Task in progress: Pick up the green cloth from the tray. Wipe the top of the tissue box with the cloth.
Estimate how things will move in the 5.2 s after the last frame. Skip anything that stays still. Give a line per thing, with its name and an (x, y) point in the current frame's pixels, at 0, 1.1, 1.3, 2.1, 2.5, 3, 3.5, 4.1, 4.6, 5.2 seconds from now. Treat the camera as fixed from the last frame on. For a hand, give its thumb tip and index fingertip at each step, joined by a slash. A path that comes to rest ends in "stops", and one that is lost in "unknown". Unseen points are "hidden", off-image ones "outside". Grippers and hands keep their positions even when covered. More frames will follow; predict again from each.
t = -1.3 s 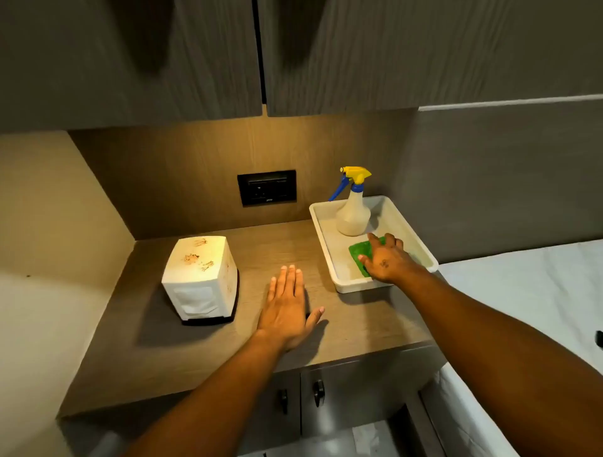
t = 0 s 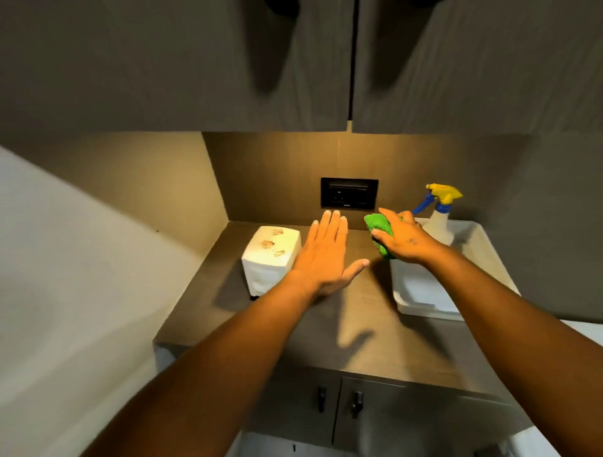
green cloth: (380, 230) (295, 232) (293, 233) (291, 222) (281, 229) (271, 234) (264, 241) (287, 243) (277, 242) (274, 248)
left hand: (365, 258)/(342, 217) (280, 277)/(263, 224) (278, 284)/(265, 239) (278, 287)/(266, 237) (279, 287)/(265, 236) (279, 288)/(268, 240) (287, 286)/(269, 240) stops
right hand: (373, 231)/(381, 209) (285, 229)/(294, 216) (283, 229)/(291, 217) (282, 227)/(288, 213) (272, 226)/(276, 214) (265, 234)/(266, 222) (263, 247)/(263, 235) (286, 246)/(284, 232) (273, 249)/(276, 236) (273, 262)/(270, 245)

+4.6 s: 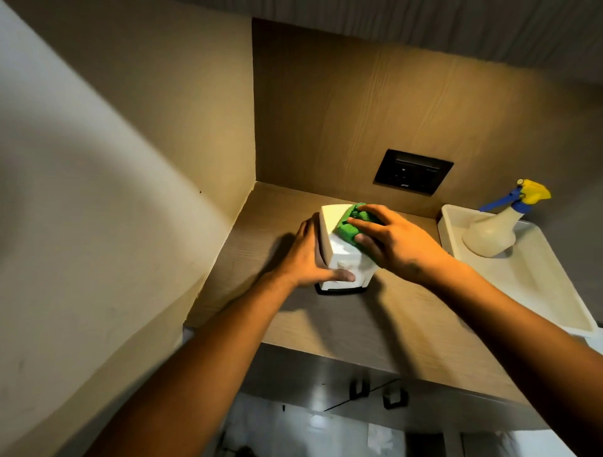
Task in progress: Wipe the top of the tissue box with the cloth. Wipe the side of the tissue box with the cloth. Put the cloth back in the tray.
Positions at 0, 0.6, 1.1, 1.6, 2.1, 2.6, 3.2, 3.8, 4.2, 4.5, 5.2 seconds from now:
green cloth: (354, 227) (353, 234) (405, 282) (384, 277) (366, 272) (366, 241) (372, 221) (371, 231) (372, 243) (364, 260) (514, 249)
left hand: (353, 279)/(323, 217) (355, 280)/(327, 217) (379, 217)/(340, 189) (359, 229)/(350, 201) (358, 233)/(350, 205) (358, 233)/(351, 206) (358, 233)/(351, 206) (361, 234)/(355, 204) (355, 231)/(352, 203) (356, 232)/(352, 203) (468, 265)/(449, 220)
right hand: (355, 236)/(347, 218) (354, 253)/(343, 229) (431, 258)/(400, 259) (376, 273)/(387, 257) (371, 268)/(374, 252) (378, 235)/(374, 225) (378, 216)/(375, 208) (381, 222)/(378, 216) (381, 237)/(381, 227) (375, 249)/(372, 243) (529, 241)/(516, 236)

